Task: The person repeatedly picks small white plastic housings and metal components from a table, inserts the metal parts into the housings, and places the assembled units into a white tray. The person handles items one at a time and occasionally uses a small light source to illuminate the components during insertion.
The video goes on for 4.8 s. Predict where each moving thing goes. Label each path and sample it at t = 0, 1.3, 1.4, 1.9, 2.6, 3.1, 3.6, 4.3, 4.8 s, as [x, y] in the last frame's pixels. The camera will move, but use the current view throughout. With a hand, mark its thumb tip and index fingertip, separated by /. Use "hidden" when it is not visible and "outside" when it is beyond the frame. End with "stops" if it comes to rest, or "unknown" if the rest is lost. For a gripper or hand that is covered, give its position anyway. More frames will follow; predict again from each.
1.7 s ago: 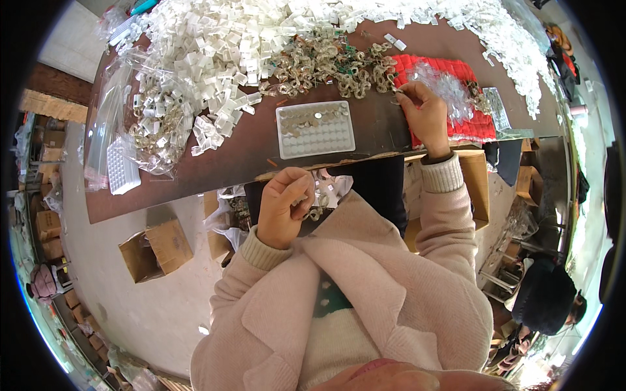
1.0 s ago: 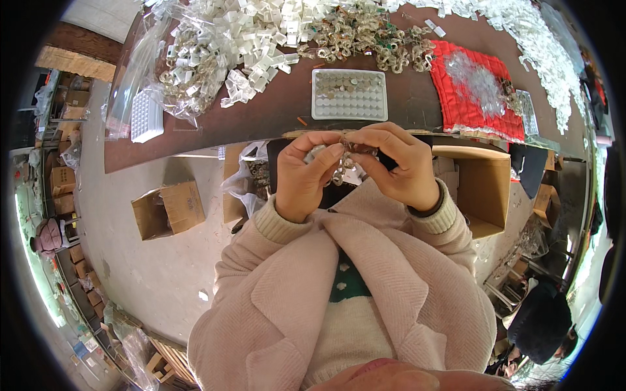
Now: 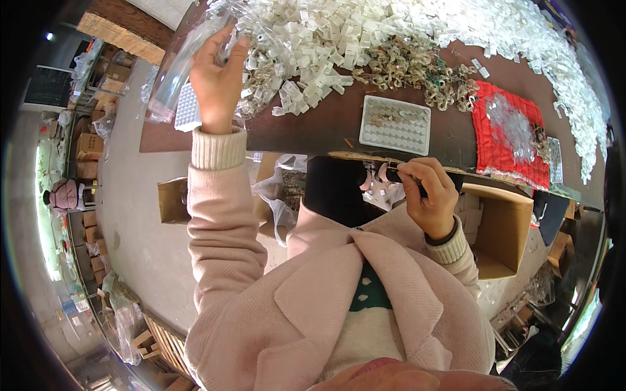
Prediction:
coiled LED wire bundle: [397, 170] [390, 169] [389, 168] [391, 178] [387, 183] [384, 182] [392, 183] [383, 178] [382, 176]
white hinged plastic housing: hidden [368, 154] [367, 156] [355, 163] [351, 150] [354, 146] [363, 144] [349, 148] [346, 153]
left hand: [242, 42]/[235, 33] [370, 175]/[367, 161] [367, 175]/[365, 161] [361, 179]/[353, 163] [354, 173]/[346, 161] [352, 167]/[347, 155] [356, 167]/[356, 153] [347, 168]/[340, 159] [354, 173]/[341, 166]
right hand: [405, 173]/[406, 167] [389, 174]/[390, 163] [390, 174]/[390, 163] [378, 176]/[378, 167] [366, 179]/[367, 164] [368, 178]/[369, 161] [373, 174]/[373, 160] [363, 178]/[366, 161] [364, 177]/[374, 156]

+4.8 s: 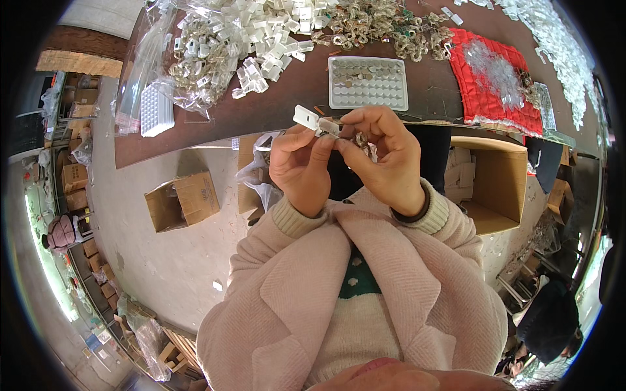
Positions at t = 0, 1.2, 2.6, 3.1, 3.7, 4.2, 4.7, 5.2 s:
coiled LED wire bundle: [360, 140] [360, 135] [328, 142] [327, 142] [332, 143] [329, 147] [330, 146] [328, 160]
white hinged plastic housing: [315, 121] [318, 124] [310, 106] [311, 105] [315, 103] [318, 107] [318, 105] [321, 112]
left hand: [328, 142]/[311, 136] [326, 144]/[310, 137] [304, 120]/[304, 109] [301, 119]/[303, 110] [309, 123]/[309, 110] [306, 120]/[312, 108] [305, 118]/[311, 107] [306, 126]/[314, 117]
right hand: [339, 144]/[346, 118] [346, 143]/[354, 114] [351, 85]/[345, 75] [349, 86]/[339, 74] [332, 119]/[323, 107] [352, 94]/[343, 80] [346, 88]/[339, 78] [334, 126]/[328, 115]

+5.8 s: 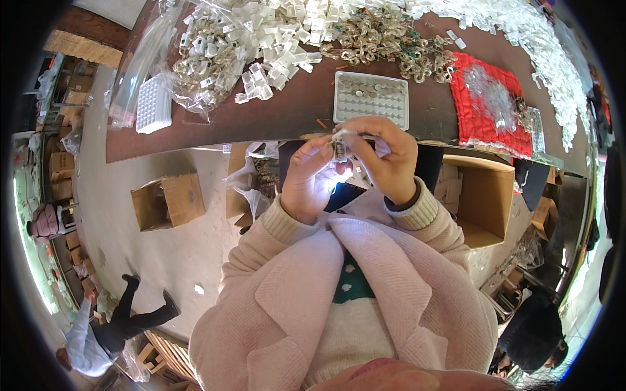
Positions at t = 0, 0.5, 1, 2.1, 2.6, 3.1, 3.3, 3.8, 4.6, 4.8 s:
coiled LED wire bundle: [337, 180] [339, 182] [339, 177] [344, 174] [346, 177] [356, 183] [355, 182] [349, 184] [356, 181] [352, 185]
white hinged plastic housing: [339, 145] [335, 148] [339, 149] [343, 149] [345, 150] [354, 160] stops
left hand: [322, 146]/[334, 134] [317, 148]/[337, 132] [323, 145]/[335, 143] [327, 140]/[339, 142] [331, 140]/[343, 144] [339, 156]/[350, 144] [337, 159]/[347, 147] [336, 157]/[349, 144] [339, 158]/[347, 143] [340, 162]/[347, 147]
right hand: [346, 140]/[344, 125] [342, 156]/[342, 150] [413, 135]/[412, 123] [473, 111]/[476, 109] [480, 111]/[480, 102] [382, 161]/[369, 145] [372, 159]/[365, 144] [381, 158]/[371, 142] [367, 156]/[366, 150] [367, 156]/[366, 149]

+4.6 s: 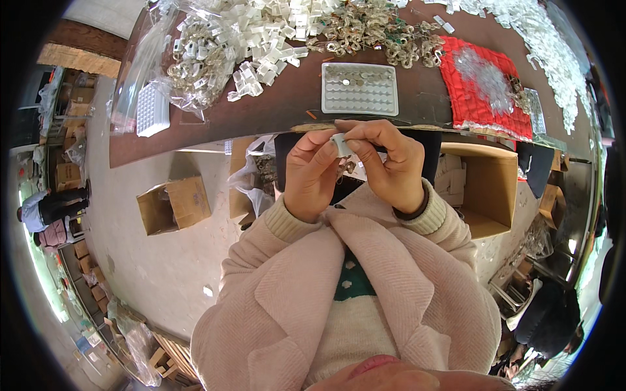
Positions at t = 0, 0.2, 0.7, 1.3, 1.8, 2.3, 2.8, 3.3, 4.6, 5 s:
coiled LED wire bundle: [345, 167] [341, 171] [340, 171] [332, 157] [319, 149] hidden hidden hidden hidden hidden
white hinged plastic housing: [341, 146] [342, 148] [338, 149] [326, 132] [308, 133] [310, 138] [302, 151] [238, 116] [296, 154] [293, 154]
coiled LED wire bundle: hidden hidden hidden hidden [395, 3] [345, 129] [336, 145] [351, 127] [334, 134] [361, 147]
white hinged plastic housing: hidden hidden hidden hidden hidden hidden hidden [244, 83] [313, 128] [310, 129]
left hand: [326, 145]/[334, 130] [328, 148]/[334, 134] [326, 148]/[329, 137] [313, 130]/[325, 117] [304, 125]/[315, 118] [327, 135]/[330, 124] [323, 141]/[324, 139] [255, 105]/[249, 96] [324, 147]/[314, 129] [317, 151]/[307, 130]
right hand: [354, 141]/[351, 134] [355, 141]/[352, 134] [352, 147]/[350, 135] [369, 64]/[363, 51] outside [357, 134]/[348, 115] [346, 153]/[340, 132] [357, 129]/[354, 120] [340, 138]/[337, 126] [338, 142]/[332, 131]

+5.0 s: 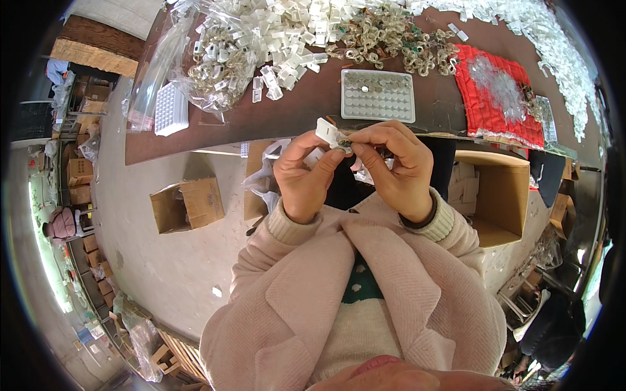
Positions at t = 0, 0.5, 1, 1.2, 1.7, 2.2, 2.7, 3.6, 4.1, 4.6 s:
coiled LED wire bundle: [379, 152] [368, 168] [363, 170] [364, 170] [361, 167] [348, 151] [338, 153] [345, 164] [346, 161] [346, 158]
white hinged plastic housing: [331, 134] [323, 134] [321, 133] [326, 135] [325, 133] [323, 123] [323, 119] [339, 121] stops
left hand: [337, 156]/[328, 134] [334, 158]/[321, 143] [327, 152]/[313, 145] [332, 153]/[316, 144] [324, 150]/[319, 146] [319, 136]/[320, 131] [316, 130]/[318, 124] [331, 139]/[332, 131] [329, 132]/[334, 126] [330, 131]/[333, 125]
right hand: [358, 147]/[353, 136] [351, 161]/[344, 146] [348, 157]/[350, 137] [350, 157]/[352, 139] [349, 155]/[354, 136] [363, 133]/[359, 118] [376, 95]/[370, 87] [353, 135]/[346, 125] [380, 108]/[372, 97] [387, 96]/[384, 89]

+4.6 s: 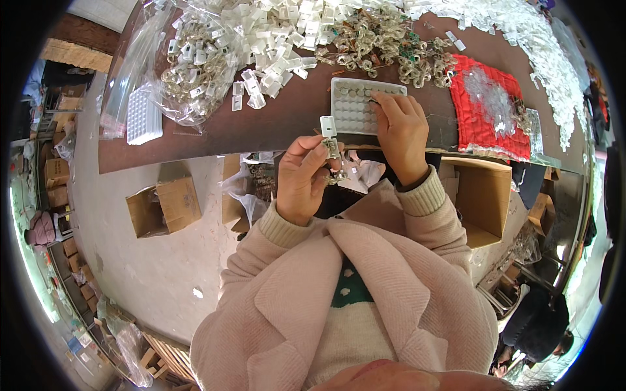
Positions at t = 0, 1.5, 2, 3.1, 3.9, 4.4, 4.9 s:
coiled LED wire bundle: [335, 176] [330, 191] [330, 195] [338, 194] [340, 195] [358, 197] [348, 200]
white hinged plastic housing: [330, 136] [327, 143] [335, 162] [339, 163] [342, 164] [357, 169] [352, 174]
left hand: [317, 146]/[321, 140] [314, 153]/[321, 145] [315, 161]/[332, 152] [327, 153]/[337, 151] [329, 160]/[336, 153] [343, 167]/[347, 154] [339, 172]/[342, 163]
right hand: [379, 107]/[377, 100] [337, 177]/[333, 156] [341, 166]/[341, 153] [416, 151]/[416, 140] [448, 119]/[451, 112] [379, 164]/[381, 158] [367, 170]/[366, 163]

